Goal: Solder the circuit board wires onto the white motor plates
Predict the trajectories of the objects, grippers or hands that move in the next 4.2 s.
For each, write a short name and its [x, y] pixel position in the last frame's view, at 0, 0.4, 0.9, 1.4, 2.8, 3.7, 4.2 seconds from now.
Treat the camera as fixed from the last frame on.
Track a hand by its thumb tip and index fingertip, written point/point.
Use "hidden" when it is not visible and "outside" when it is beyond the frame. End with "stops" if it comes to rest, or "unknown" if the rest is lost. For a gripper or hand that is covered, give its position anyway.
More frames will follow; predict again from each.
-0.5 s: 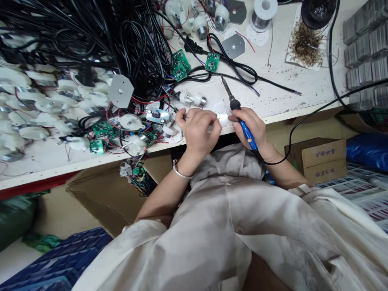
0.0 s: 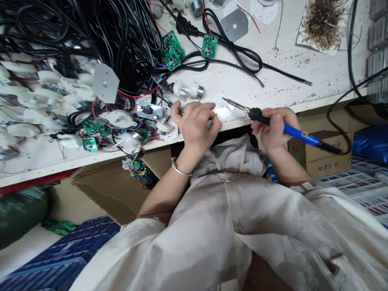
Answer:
blue soldering iron: [255, 118] [266, 121] [267, 119] [269, 118] [266, 112] [244, 108] [245, 114]
green circuit board with wires: [209, 46] [209, 46] [209, 46] [209, 46] [209, 46] [209, 46] [207, 28]
left hand: [212, 115]/[214, 120] [212, 114]/[212, 119] [212, 115]/[212, 119] [212, 115]/[213, 120] [211, 116]/[214, 119] [213, 113]/[214, 117] [209, 27]/[210, 17]

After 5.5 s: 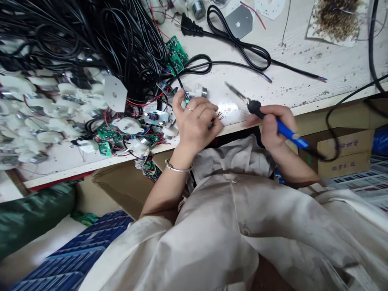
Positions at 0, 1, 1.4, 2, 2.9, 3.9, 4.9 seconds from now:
blue soldering iron: [270, 120] [273, 122] [274, 122] [272, 119] [273, 118] [276, 118] [300, 40]
right hand: [263, 117]/[257, 110] [273, 113]/[259, 117] [275, 112]/[260, 118] [270, 107]/[259, 115] [274, 108]/[260, 113] [279, 109]/[264, 113] [282, 48]/[273, 30]

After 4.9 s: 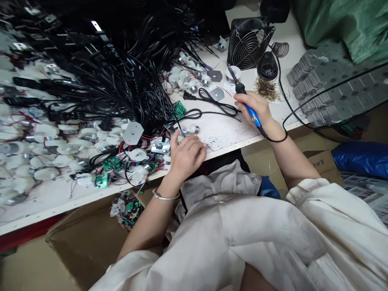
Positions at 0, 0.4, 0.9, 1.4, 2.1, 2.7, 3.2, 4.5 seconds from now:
blue soldering iron: [247, 103] [227, 90] [232, 89] [238, 120] [232, 134] [233, 133] [231, 134] [281, 111]
white octagonal plate: [212, 141] [171, 135] [144, 129] [167, 139] stops
white octagonal plate with grey back: [216, 95] [216, 95] [224, 90] [222, 121] [225, 134] [224, 133] [220, 132] [219, 133]
green circuit board with wires: [182, 139] [151, 162] [153, 162] hidden hidden hidden hidden hidden
green circuit board with wires: [179, 108] [179, 108] [179, 108] [178, 107] [187, 112] [182, 125] [186, 123] [184, 129]
small motor in white housing: [190, 129] [174, 156] [178, 140] hidden hidden hidden hidden hidden
left hand: [204, 147]/[204, 150] [146, 137]/[147, 140] [134, 135]/[135, 132] [185, 116]/[183, 113] [177, 109]/[185, 104] [200, 128]/[202, 131] [201, 126]/[204, 131] [208, 131]/[208, 134]
right hand: [240, 106]/[233, 99] [221, 96]/[217, 91] [225, 88]/[224, 89] [235, 114]/[227, 106] [225, 137]/[221, 129] [229, 131]/[221, 124] [224, 136]/[215, 129] [277, 99]/[273, 98]

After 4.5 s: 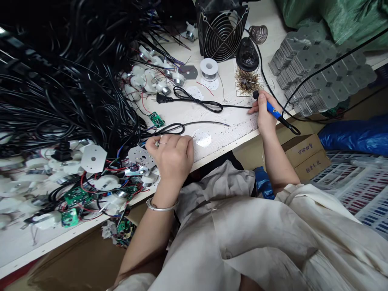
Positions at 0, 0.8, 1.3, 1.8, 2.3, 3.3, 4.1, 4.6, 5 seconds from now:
blue soldering iron: [267, 105] [238, 138] [235, 141] [234, 140] [235, 140] [235, 142] [234, 141] [237, 139] [239, 140]
green circuit board with wires: [159, 143] [165, 146] [167, 145] [167, 145] [167, 145] [166, 144] [168, 144] [169, 143] [174, 143]
left hand: [189, 139]/[191, 141] [194, 146]/[195, 149] [196, 147]/[198, 148] stops
right hand: [261, 93]/[257, 91] [238, 128]/[228, 134] [230, 131]/[224, 138] [228, 132]/[223, 139] [230, 131]/[225, 139] [231, 134]/[222, 140] [228, 134]/[222, 140] [237, 132]/[227, 136] [239, 133]/[229, 134]

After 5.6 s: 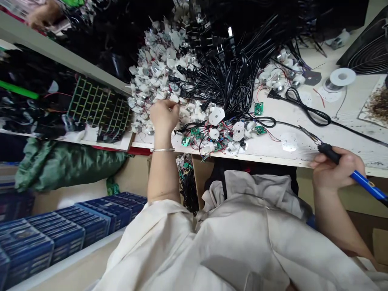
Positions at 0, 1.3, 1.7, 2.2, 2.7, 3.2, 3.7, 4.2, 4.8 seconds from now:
blue soldering iron: [343, 163] outside outside outside outside outside [339, 164] [333, 162] [330, 161]
small motor in white housing: [183, 110] [256, 129] [235, 142] stops
left hand: [176, 106]/[178, 106] [265, 124]/[272, 121] [267, 140]/[266, 142] [269, 140]/[270, 141] [272, 139]/[273, 140] [276, 139]/[276, 141] stops
right hand: [348, 152]/[328, 150] outside outside outside outside outside [341, 151]/[319, 153] [335, 149]/[315, 152] [331, 147]/[313, 150]

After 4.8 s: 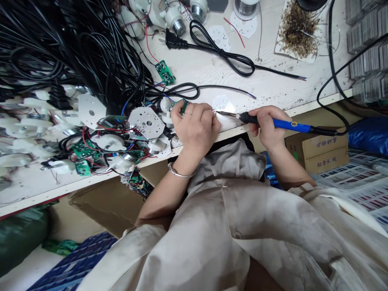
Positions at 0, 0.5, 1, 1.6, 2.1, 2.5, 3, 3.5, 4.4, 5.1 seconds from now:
blue soldering iron: [265, 122] [265, 120] [265, 118] [267, 115] [267, 116] [269, 116] [268, 116] [266, 114] [271, 113] [310, 89]
left hand: [212, 115]/[214, 119] [211, 116]/[214, 119] [211, 115]/[214, 119] [211, 117]/[215, 118] [211, 117]/[214, 118] [212, 115]/[215, 118] [212, 116]/[211, 121] [209, 115]/[210, 123] [210, 116]/[212, 122] [194, 137]/[187, 137]
right hand: [262, 108]/[249, 114] [261, 107]/[248, 114] [261, 105]/[249, 113] [262, 102]/[250, 110] [265, 102]/[251, 111] [268, 102]/[253, 111] [266, 102]/[251, 112] [264, 100]/[249, 110] [266, 106]/[260, 103] [307, 80]/[307, 63]

